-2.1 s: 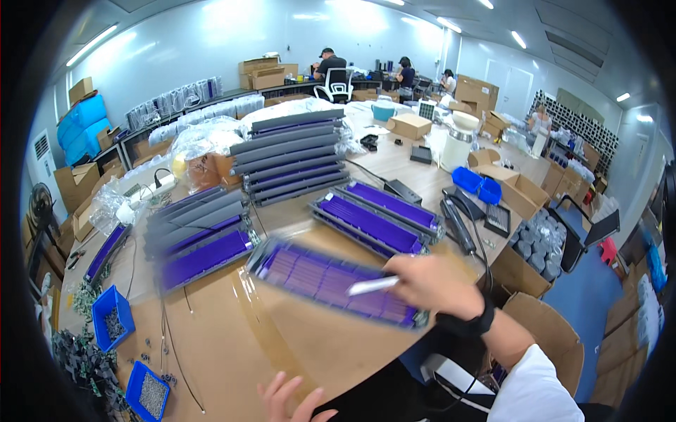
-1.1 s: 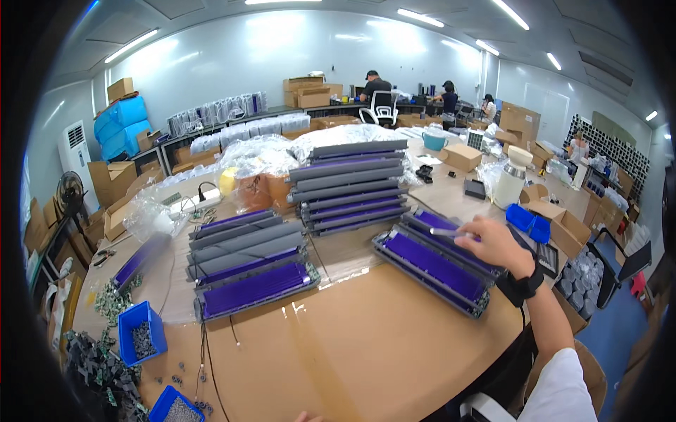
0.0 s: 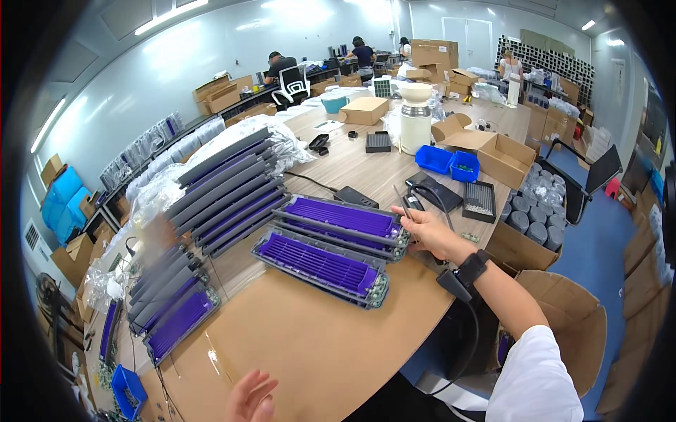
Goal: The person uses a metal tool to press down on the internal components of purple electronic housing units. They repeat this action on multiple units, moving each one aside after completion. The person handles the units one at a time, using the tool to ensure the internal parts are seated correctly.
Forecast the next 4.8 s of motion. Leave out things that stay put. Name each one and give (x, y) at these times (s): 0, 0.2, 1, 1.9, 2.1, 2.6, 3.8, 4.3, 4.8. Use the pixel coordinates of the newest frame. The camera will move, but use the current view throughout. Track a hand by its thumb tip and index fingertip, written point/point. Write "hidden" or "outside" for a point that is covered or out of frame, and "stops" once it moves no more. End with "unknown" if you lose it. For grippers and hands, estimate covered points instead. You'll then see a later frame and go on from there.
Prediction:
metal tweezers: (402, 206) (402, 213) (411, 218) (190, 278) (186, 279) (219, 308) (176, 269) (181, 281) (202, 307)
purple and gray housing: (342, 218) (339, 223) (359, 218) (361, 207) stops
stack of purple and gray housings: (319, 268) (319, 268) (325, 251) (333, 235) stops
purple and gray housing: (182, 323) (182, 323) (182, 323) (194, 319) (192, 322) (213, 355) (244, 379) stops
purple and gray housing: (169, 301) (169, 301) (169, 301) (170, 299) (177, 300) (194, 296) (246, 335) stops
purple and gray housing: hidden hidden hidden (117, 287) (117, 287) (117, 287) (117, 287) (117, 287) (136, 301)
purple and gray housing: hidden hidden hidden (149, 266) (149, 266) (149, 266) (155, 272) (152, 272) (157, 282)
left hand: (275, 401)/(262, 372) (295, 329)/(294, 319) (330, 271)/(325, 257) (196, 355)/(179, 336) (200, 357)/(189, 340) (212, 381)/(208, 376) outside outside outside
right hand: (400, 217)/(392, 210) (398, 227)/(387, 217) (417, 244)/(414, 226) (203, 279)/(194, 265) (200, 282)/(181, 262) (224, 288)/(213, 285) (185, 263)/(178, 261) (184, 268)/(183, 264) (206, 288)/(201, 284)

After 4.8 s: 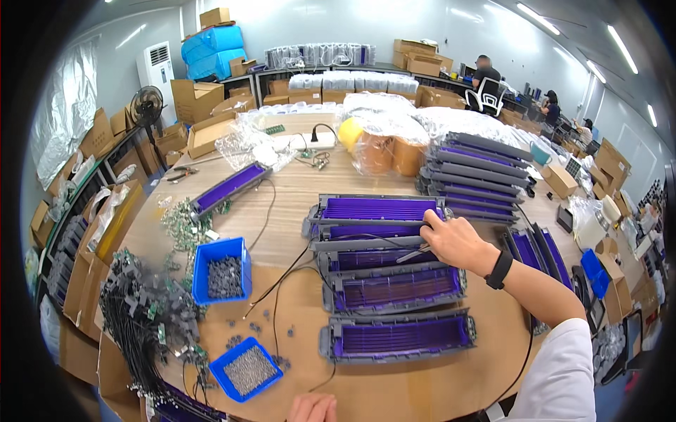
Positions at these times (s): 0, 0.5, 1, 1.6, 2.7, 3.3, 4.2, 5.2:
metal tweezers: (413, 254) (427, 271) (443, 379) (476, 413) (418, 410) (400, 413) (394, 410) outside
purple and gray housing: (399, 338) (399, 338) (400, 343) (441, 370) (443, 369) (439, 376) stops
purple and gray housing: (377, 210) (385, 226) (383, 221) stops
purple and gray housing: (357, 191) (364, 207) stops
left hand: (332, 401)/(332, 399) (327, 397)/(327, 397) (340, 410)/(338, 403) outside (398, 405)/(401, 371) outside/(396, 412) outside/(395, 417) outside/(400, 418)
right hand: (433, 243)/(433, 237) (453, 264)/(432, 251) (464, 366)/(452, 359) (487, 397)/(477, 390) (422, 409)/(417, 406) (419, 416)/(418, 415) (416, 415)/(412, 415) (437, 418)/(428, 416)

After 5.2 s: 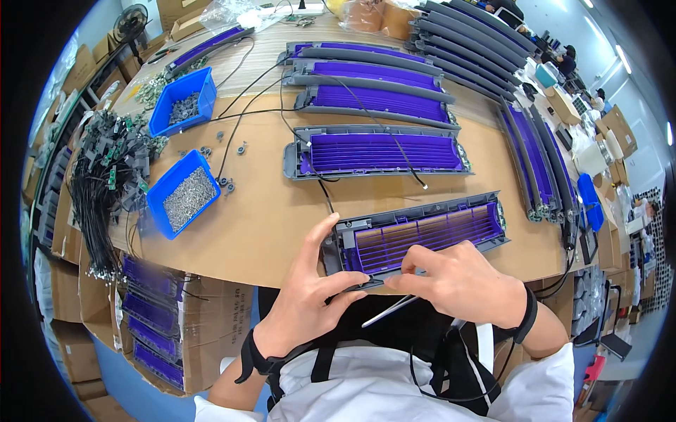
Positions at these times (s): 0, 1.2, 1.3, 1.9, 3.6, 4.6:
metal tweezers: (389, 310) (380, 287) (382, 287) (389, 284) (428, 299) (435, 261)
purple and gray housing: (415, 238) (365, 233) (366, 233) (367, 235) (356, 226) (351, 224)
left hand: (358, 297)/(364, 281) (326, 274)/(338, 263) (324, 275)/(338, 262) (322, 278)/(344, 264) (350, 275)/(376, 267) (421, 295)/(417, 286)
right hand: (414, 288)/(401, 283) (406, 269)/(382, 259) (411, 269)/(383, 260) (417, 268)/(388, 260) (452, 283)/(436, 275) (441, 268)/(437, 256)

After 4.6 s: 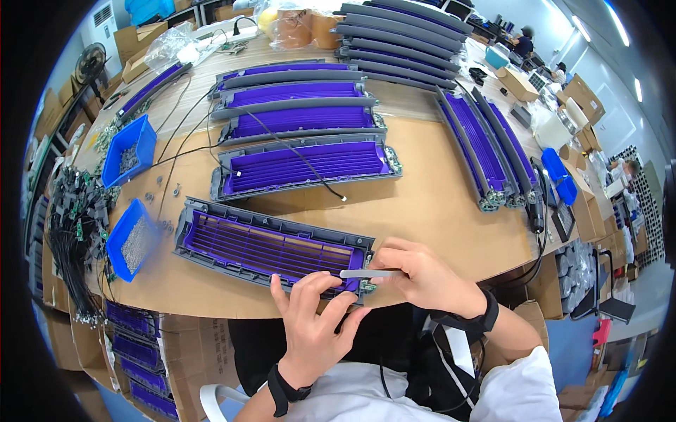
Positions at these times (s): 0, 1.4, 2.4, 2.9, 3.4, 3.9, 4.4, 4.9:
metal tweezers: (370, 274) (352, 284) (346, 285) (347, 286) (368, 276) (393, 263) (419, 249) (414, 285)
left hand: (362, 310)/(352, 302) (343, 313)/(346, 298) (347, 312)/(346, 297) (341, 312)/(346, 295) (347, 311)/(342, 295) (349, 317)/(341, 300) (344, 307)/(333, 290) (344, 307)/(331, 291)
right hand: (379, 279)/(371, 269) (369, 281)/(354, 274) (370, 281)/(353, 276) (371, 283)/(352, 274) (390, 304)/(360, 271) (387, 314)/(357, 280) (397, 264)/(380, 256) (371, 300)/(370, 287)

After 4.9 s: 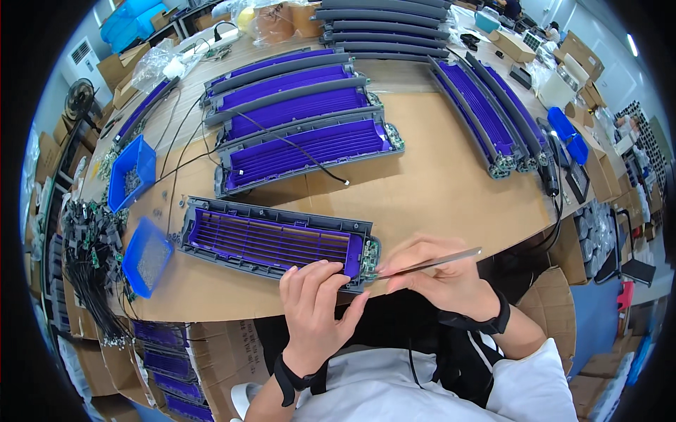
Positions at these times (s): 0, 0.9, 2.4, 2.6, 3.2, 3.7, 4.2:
metal tweezers: (428, 264) (364, 236) (312, 236) (319, 243) (506, 170) (514, 108) (336, 180)
purple and gray housing: (280, 244) (279, 244) (269, 250) (279, 252) (447, 120) (483, 107) (474, 105)
left hand: (362, 294)/(345, 278) (365, 295)/(348, 279) (354, 297)/(350, 287) (362, 312)/(358, 301) (278, 302)/(274, 296) (273, 278)/(270, 270) (275, 277)/(268, 270)
right hand: (386, 284)/(383, 271) (353, 269)/(363, 261) (335, 248)/(352, 239) (335, 258)/(349, 231) (518, 187)/(527, 172) (521, 122)/(531, 118) (364, 170)/(359, 161)

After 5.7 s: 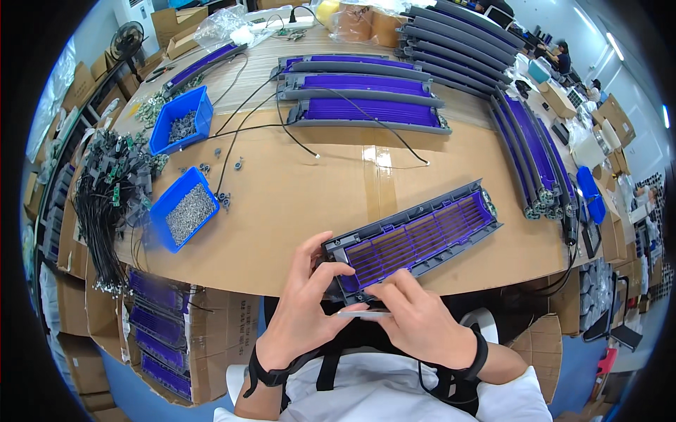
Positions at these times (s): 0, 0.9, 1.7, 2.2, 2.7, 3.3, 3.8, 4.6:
metal tweezers: (364, 314) (363, 287) (358, 293) (363, 316) (386, 296) (365, 279) (401, 280) (383, 286)
purple and gray housing: (410, 241) (405, 235) (404, 235) (407, 233) (411, 238) (388, 230) (385, 231) (361, 221)
left hand: (364, 308)/(353, 273) (359, 304)/(350, 283) (355, 305)/(351, 285) (355, 308)/(353, 291) (353, 301)/(356, 285) (309, 266)/(326, 243) (340, 272)/(358, 260) (362, 275)/(375, 259)
right hand: (380, 310)/(374, 292) (387, 290)/(378, 285) (388, 287)/(380, 284) (384, 296)/(389, 289) (410, 277)/(382, 274) (390, 265)/(385, 258) (424, 265)/(409, 258) (408, 274)/(395, 261)

